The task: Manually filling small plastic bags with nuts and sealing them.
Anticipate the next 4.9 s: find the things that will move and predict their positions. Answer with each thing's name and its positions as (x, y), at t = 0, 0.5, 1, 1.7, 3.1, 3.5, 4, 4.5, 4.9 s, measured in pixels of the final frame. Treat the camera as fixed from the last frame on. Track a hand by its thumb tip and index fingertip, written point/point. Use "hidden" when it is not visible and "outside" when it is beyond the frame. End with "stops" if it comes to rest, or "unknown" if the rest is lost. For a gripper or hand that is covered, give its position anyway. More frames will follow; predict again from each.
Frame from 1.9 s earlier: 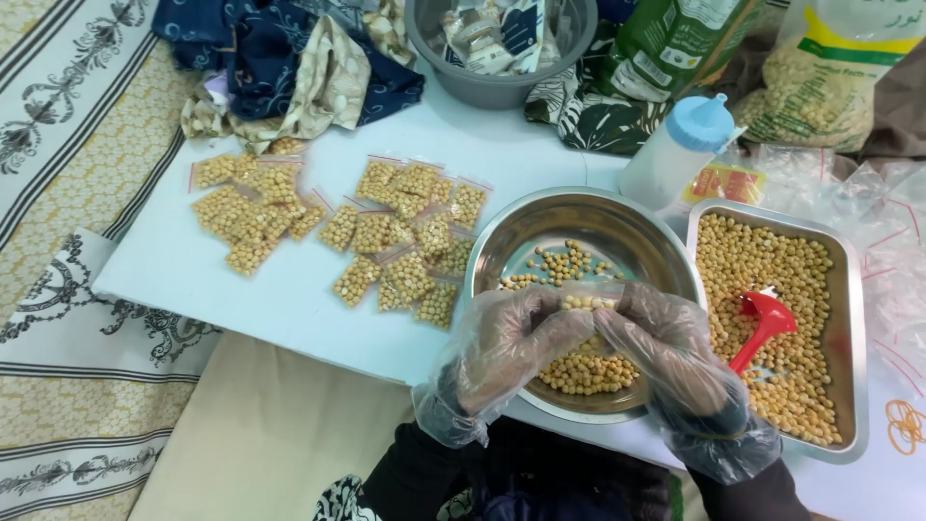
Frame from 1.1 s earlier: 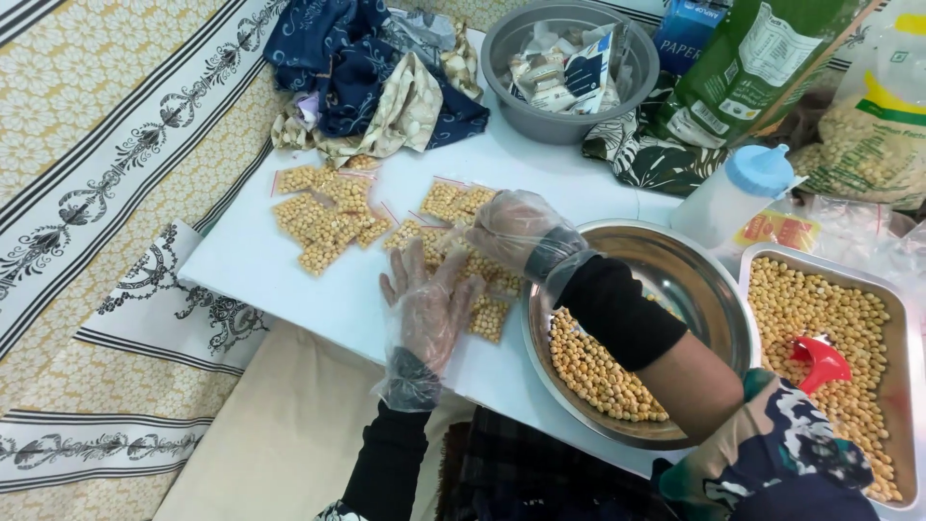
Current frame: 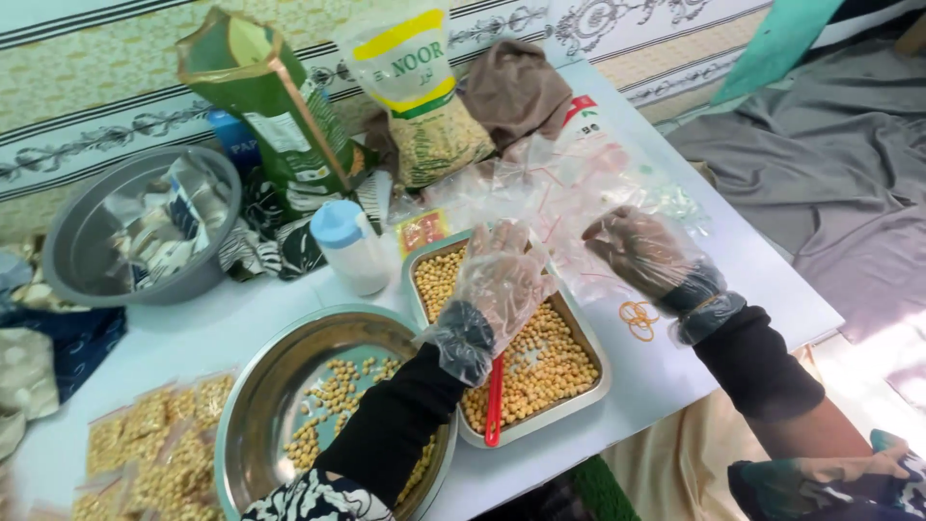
small clear zip bag of nuts: hidden hidden hidden (578, 178) (487, 295) (354, 418) (299, 483) (217, 511) (251, 512)
left hand: (562, 287)/(545, 258) (582, 270)/(573, 253) (555, 266)/(547, 253) (534, 287)/(526, 270) (525, 337)/(476, 257) (406, 430)/(335, 378) (336, 482)/(283, 454) (242, 517)/(191, 483) (275, 511)/(238, 466)
right hand: (590, 247)/(589, 240) (600, 206)/(598, 198) (571, 216)/(577, 193) (585, 197)/(588, 185) (509, 294)/(505, 296) (344, 423)/(362, 423) (302, 475)/(318, 473) (261, 479)/(264, 427) (379, 498)/(361, 476)

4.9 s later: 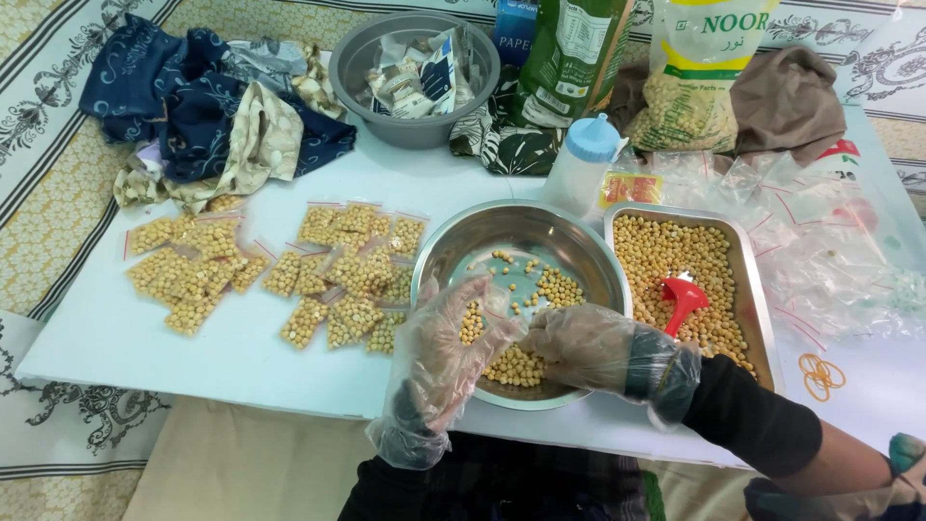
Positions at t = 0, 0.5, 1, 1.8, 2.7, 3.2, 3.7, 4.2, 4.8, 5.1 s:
small clear zip bag of nuts: (495, 318) (521, 324) stops
left hand: (522, 326)/(493, 280) (539, 344)/(526, 298) (544, 341)/(529, 298) (547, 346)/(531, 302) (535, 341)/(526, 306) (546, 341)/(537, 298) (541, 347)/(526, 306) (542, 348)/(526, 307) (545, 345)/(527, 303) (543, 343)/(523, 291)
right hand: (544, 378)/(526, 355) (561, 310)/(550, 305) (560, 309)/(550, 297) (564, 312)/(556, 308) (554, 345)/(544, 340) (552, 322)/(526, 310) (544, 362)/(540, 334) (547, 314)/(542, 302) (544, 335)/(525, 322) (542, 329)/(539, 320)

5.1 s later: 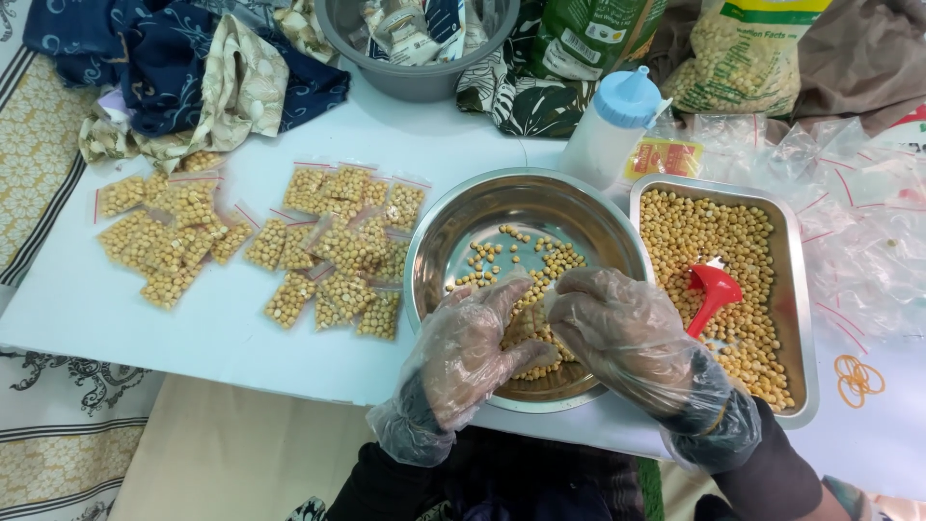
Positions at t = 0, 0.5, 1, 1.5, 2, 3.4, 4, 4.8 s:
small clear zip bag of nuts: (530, 321) (542, 302) (531, 296) (543, 291) (538, 291) (537, 296) (530, 298) (532, 315)
left hand: (555, 344)/(535, 279) (549, 316)/(553, 296) (551, 329)/(543, 289) (536, 315)/(538, 278) (537, 304)/(545, 282) (539, 303)/(534, 289) (537, 296)/(523, 297) (537, 307)/(521, 323)
right hand: (555, 327)/(551, 317) (564, 299)/(561, 281) (548, 297)/(548, 283) (541, 310)/(538, 291) (517, 323)/(516, 288) (535, 315)/(534, 293) (544, 313)/(537, 296) (541, 319)/(548, 300)

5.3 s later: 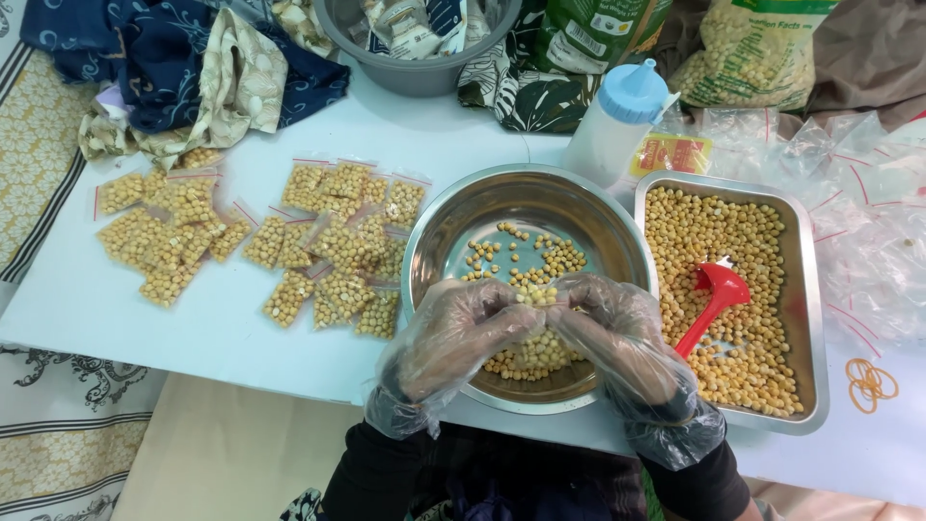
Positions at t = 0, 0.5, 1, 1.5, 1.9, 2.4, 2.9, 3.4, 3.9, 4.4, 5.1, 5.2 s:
small clear zip bag of nuts: (537, 321) (535, 325) (539, 323) (531, 326) (529, 331) (540, 329) (546, 333) (541, 334) (537, 336) (534, 340) stops
left hand: (541, 308)/(518, 332) (538, 310)/(515, 329) (541, 322)/(515, 335) (538, 318)/(520, 325) (531, 302)/(513, 325) (537, 294)/(532, 333) (540, 306)/(535, 322) (538, 318)/(525, 324) (527, 313)/(516, 329) (538, 320)/(521, 337) (544, 303)/(521, 334) (545, 296)/(527, 324)
right hand: (539, 320)/(547, 312) (559, 325)/(550, 320) (562, 324)/(556, 330) (554, 315)/(549, 333) (549, 311)/(549, 337) (558, 296)/(553, 316) (560, 287)/(549, 301) (550, 296)/(542, 322) (561, 297)/(552, 323) (552, 305)/(542, 326) (542, 308)/(537, 325) (535, 306)/(534, 318)

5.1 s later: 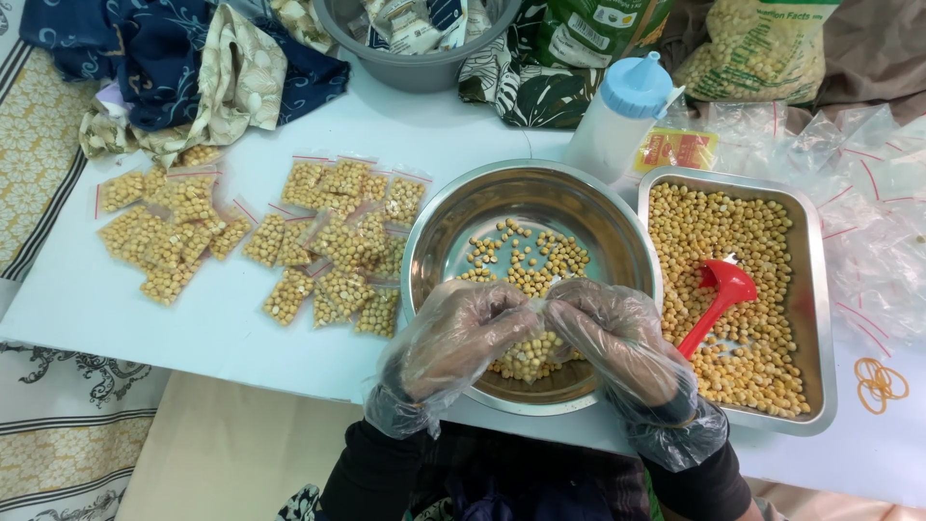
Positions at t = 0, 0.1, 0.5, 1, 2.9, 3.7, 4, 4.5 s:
small clear zip bag of nuts: (531, 344) (529, 345) (531, 345) (533, 333) (539, 301) (545, 294) (541, 287) (542, 283)
left hand: (543, 302)/(520, 334) (544, 296)/(526, 323) (547, 307)/(531, 324) (531, 291)/(522, 324) (550, 329)/(540, 264) (549, 326)/(546, 264) (541, 322)/(543, 265) (545, 329)/(541, 267)
right hand: (542, 307)/(537, 324) (534, 305)/(533, 317) (531, 317)/(535, 314) (538, 311)/(540, 322) (592, 272)/(551, 267) (558, 314)/(535, 282) (558, 326)/(542, 301) (553, 312)/(565, 334)

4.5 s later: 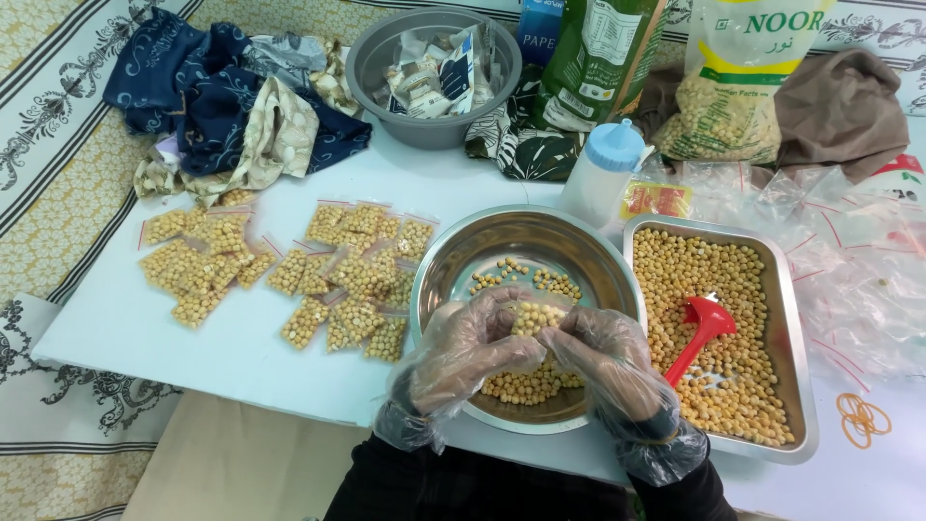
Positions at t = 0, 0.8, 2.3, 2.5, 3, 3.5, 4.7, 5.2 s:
small clear zip bag of nuts: (537, 317) (543, 313) (311, 226) (335, 238) stops
empty clear zip bag with red strip: hidden hidden hidden hidden hidden (835, 314) (652, 287) (554, 295)
left hand: (534, 343)/(532, 292) (536, 362)/(528, 305) (275, 252)/(278, 237) (283, 222)/(284, 210) (593, 197)/(596, 179) (814, 289)/(795, 282) (686, 312)/(658, 276) (580, 337)/(603, 277)
right hand: (544, 334)/(555, 356) (530, 338)/(535, 326) (285, 250)/(320, 245) (305, 230)/(332, 222) (587, 213)/(593, 206) (831, 303)/(850, 295) (671, 287)/(651, 289) (564, 294)/(550, 294)

